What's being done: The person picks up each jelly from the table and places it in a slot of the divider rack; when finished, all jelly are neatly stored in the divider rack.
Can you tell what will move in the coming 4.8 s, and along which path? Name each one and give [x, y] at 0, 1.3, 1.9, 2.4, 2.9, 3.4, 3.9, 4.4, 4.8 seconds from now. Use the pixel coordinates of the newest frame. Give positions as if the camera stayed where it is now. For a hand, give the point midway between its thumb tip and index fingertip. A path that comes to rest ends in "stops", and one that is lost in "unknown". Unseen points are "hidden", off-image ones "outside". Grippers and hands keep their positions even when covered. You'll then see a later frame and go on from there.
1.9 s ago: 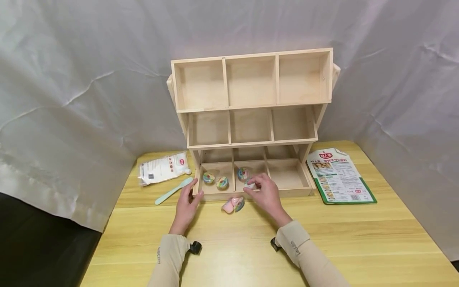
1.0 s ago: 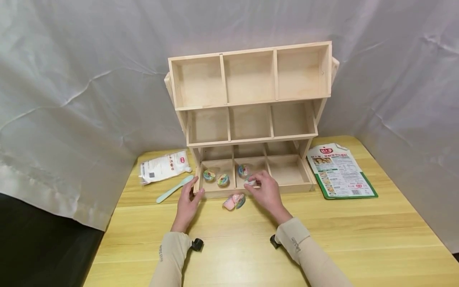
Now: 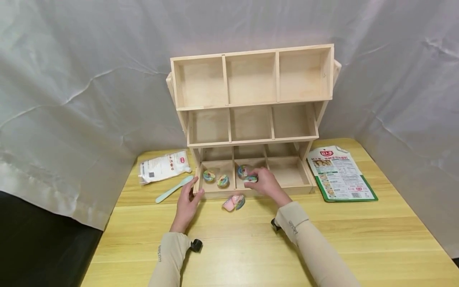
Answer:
pink jelly cup with blue lid: [239, 202] [239, 202] [238, 202] [235, 208] [236, 207] [236, 204] [243, 194] [261, 178] [272, 172]
right hand: [248, 180] [241, 195] [236, 203] [238, 206] [239, 206] [241, 201] [247, 192] [266, 174] [278, 169]

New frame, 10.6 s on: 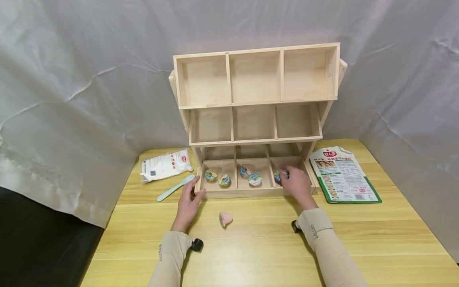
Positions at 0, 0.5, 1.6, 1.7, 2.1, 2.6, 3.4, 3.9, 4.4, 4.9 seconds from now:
pink jelly cup with colorful lid: [226, 219] [226, 219] [226, 219] [226, 219] [226, 219] [226, 219] [226, 219] [226, 219] [231, 206] [258, 180]
right hand: [282, 170] [281, 170] [281, 170] [281, 170] [280, 170] [282, 168] [232, 203] [225, 219] [229, 206] [256, 180]

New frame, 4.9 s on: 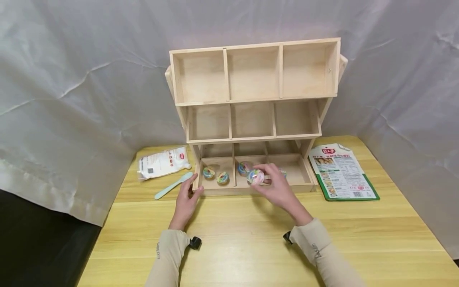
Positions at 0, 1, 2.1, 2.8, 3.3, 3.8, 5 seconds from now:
pink jelly cup with colorful lid: [256, 178] [294, 164] [289, 168] stops
right hand: [254, 178] [293, 164] [290, 168] stops

